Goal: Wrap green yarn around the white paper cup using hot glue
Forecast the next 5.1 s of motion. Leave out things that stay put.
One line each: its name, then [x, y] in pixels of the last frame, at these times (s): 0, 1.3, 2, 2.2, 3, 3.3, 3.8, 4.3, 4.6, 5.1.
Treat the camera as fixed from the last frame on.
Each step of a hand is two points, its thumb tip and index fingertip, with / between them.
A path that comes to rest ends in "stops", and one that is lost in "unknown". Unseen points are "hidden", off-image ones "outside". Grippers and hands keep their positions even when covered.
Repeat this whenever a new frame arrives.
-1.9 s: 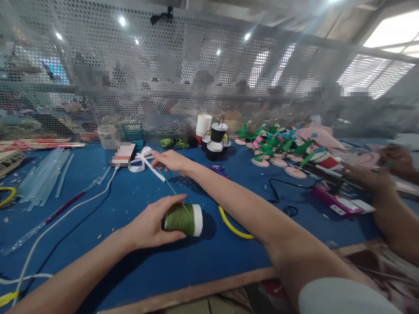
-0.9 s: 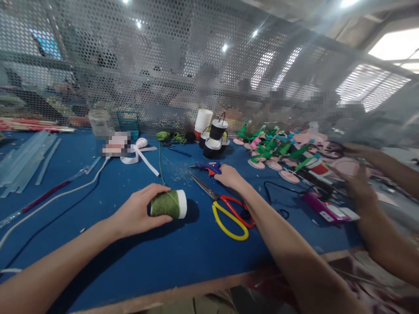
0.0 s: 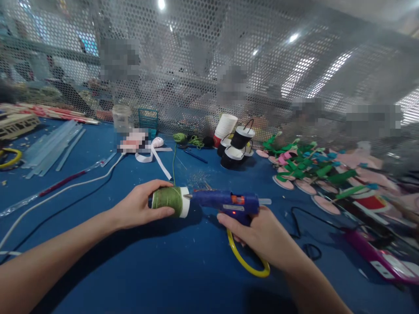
white paper cup wrapped in green yarn: [172, 201] [175, 204] [177, 204] [176, 203] [174, 199] [173, 199] [175, 202] [179, 206] [180, 206] [175, 199]
left hand: [174, 209]/[174, 188] [173, 216]/[182, 192] [172, 213]/[183, 194] [172, 213]/[183, 195] [174, 209]/[176, 186] [175, 208]/[174, 186] [174, 216]/[179, 189] [175, 217]/[186, 196] [176, 217]/[185, 196] [176, 210]/[176, 185]
right hand: [217, 215]/[221, 221] [219, 213]/[217, 217] [219, 212]/[216, 213] [218, 211]/[216, 215] [221, 218]/[220, 221] [221, 220]/[221, 225] [224, 214]/[221, 220] [221, 211]/[223, 217] [222, 211]/[223, 219] [222, 216]/[221, 222]

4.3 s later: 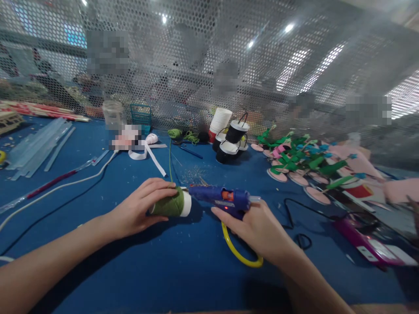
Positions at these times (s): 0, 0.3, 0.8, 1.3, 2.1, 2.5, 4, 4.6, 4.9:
white paper cup wrapped in green yarn: [172, 203] [173, 204] [168, 196] [166, 195] [173, 206] [169, 199] [166, 194] [165, 194] [167, 198]
blue hot glue gun: [223, 198] [224, 198] [223, 204] [222, 207] [223, 199] [224, 203] [224, 196] [221, 166] [215, 172]
left hand: [169, 214]/[178, 193] [169, 215]/[178, 193] [169, 207]/[169, 183] [169, 205]/[167, 182] [170, 218]/[178, 194] [170, 209]/[170, 185] [168, 204]/[165, 180] [165, 205]/[167, 181] [166, 211]/[170, 184]
right hand: [214, 207]/[216, 212] [215, 206]/[216, 214] [215, 211]/[214, 217] [214, 214]/[214, 219] [216, 207]/[215, 213] [216, 210]/[213, 212] [212, 208]/[215, 211] [214, 171]/[221, 180] [217, 169]/[218, 166]

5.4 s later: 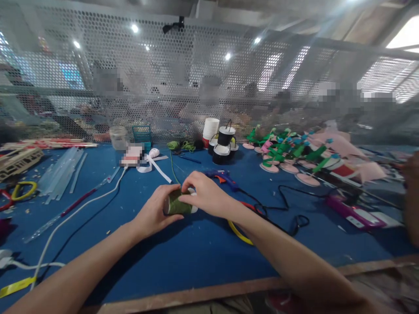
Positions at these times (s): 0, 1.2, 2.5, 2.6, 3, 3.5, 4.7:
white paper cup wrapped in green yarn: [179, 203] [189, 210] [190, 211] [189, 210] [190, 209] [184, 199] [189, 216]
green yarn strand: [174, 169] [187, 171] [184, 172] [184, 172] [184, 172] [183, 173] [179, 175]
left hand: [183, 214]/[181, 188] [191, 222]/[187, 199] [188, 225]/[190, 200] [189, 225]/[190, 200] [189, 224]/[191, 199] [188, 212]/[179, 189] [191, 230]/[192, 196]
right hand: [180, 197]/[183, 196] [193, 182]/[193, 179] [191, 191]/[190, 188] [190, 190]/[191, 188] [190, 191]/[190, 188] [192, 185]/[196, 199] [198, 175]/[183, 191]

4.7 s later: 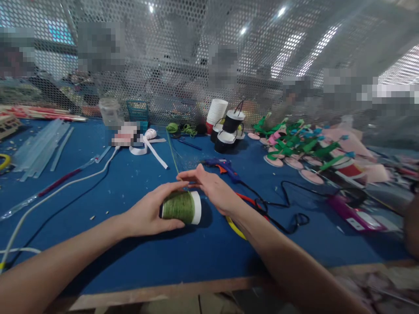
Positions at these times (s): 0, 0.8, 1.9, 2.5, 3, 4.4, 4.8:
white paper cup wrapped in green yarn: [181, 208] [177, 198] [170, 189] [170, 187] [171, 189] [174, 193] [174, 193]
blue hot glue gun: [222, 167] [219, 164] [223, 186] [221, 192] [222, 190] [222, 185] [222, 185]
green yarn strand: [174, 160] [168, 152] stops
left hand: [183, 223]/[188, 186] [177, 209]/[180, 185] [175, 198]/[173, 178] [174, 197]/[172, 176] [174, 198]/[175, 176] [170, 200]/[180, 182] [168, 200]/[180, 183]
right hand: [197, 163]/[177, 179] [221, 164]/[222, 162] [215, 196]/[229, 208] [213, 201]/[218, 203] [214, 198]/[220, 202] [214, 193]/[221, 201] [214, 193]/[218, 201]

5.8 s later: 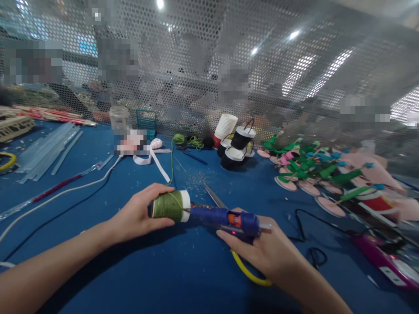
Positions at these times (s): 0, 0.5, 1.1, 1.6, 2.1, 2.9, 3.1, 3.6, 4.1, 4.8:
white paper cup wrapped in green yarn: [171, 207] [173, 210] [177, 213] [174, 207] [172, 205] [174, 208] [175, 209] [178, 216] [173, 207] [171, 204]
blue hot glue gun: [230, 222] [233, 215] [233, 211] [235, 215] [233, 220] [236, 218] [236, 216] [232, 212] [233, 217] [232, 212]
left hand: [173, 217]/[175, 192] [170, 222]/[179, 196] [170, 218]/[186, 205] [171, 217]/[181, 196] [174, 218]/[176, 191] [174, 222]/[178, 194] [172, 222]/[180, 196] [173, 224]/[186, 206] [173, 219]/[177, 193] [174, 216]/[173, 190]
right hand: [219, 229]/[225, 234] [221, 221]/[227, 232] [221, 219]/[236, 239] [222, 224]/[231, 239] [221, 228]/[233, 242] [223, 225]/[239, 244] [223, 222]/[231, 237] [222, 220]/[232, 237] [222, 226]/[231, 239] [219, 221]/[221, 227]

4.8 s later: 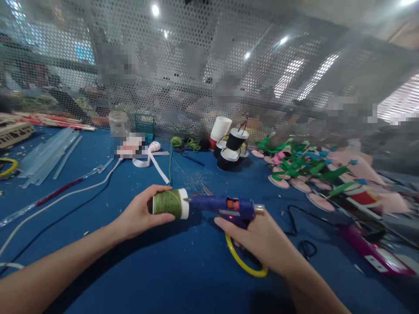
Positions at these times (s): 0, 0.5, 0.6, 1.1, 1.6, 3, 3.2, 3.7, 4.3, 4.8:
white paper cup wrapped in green yarn: [171, 204] [171, 207] [172, 208] [173, 213] [177, 216] [185, 228] [185, 226] [186, 227] [186, 225] [185, 219]
blue hot glue gun: [227, 208] [226, 170] [221, 174] [230, 183] stops
green yarn strand: [170, 167] [170, 167] [170, 167] [170, 171] [183, 183] [194, 180] stops
left hand: [174, 215]/[172, 191] [170, 217]/[175, 193] [170, 220]/[176, 195] [175, 225]/[179, 198] [178, 231]/[176, 187] [182, 246]/[189, 210] [182, 245]/[189, 210] [181, 245]/[191, 213] [176, 233]/[190, 215] [184, 249]/[184, 196]
right hand: [216, 218]/[218, 223] [219, 174]/[223, 184] [218, 175]/[220, 180] [173, 213]/[179, 210] [189, 199]/[190, 195] [192, 199]/[194, 202] [195, 196]/[199, 200] [192, 199]/[197, 202] [193, 197]/[198, 202] [194, 194]/[199, 203]

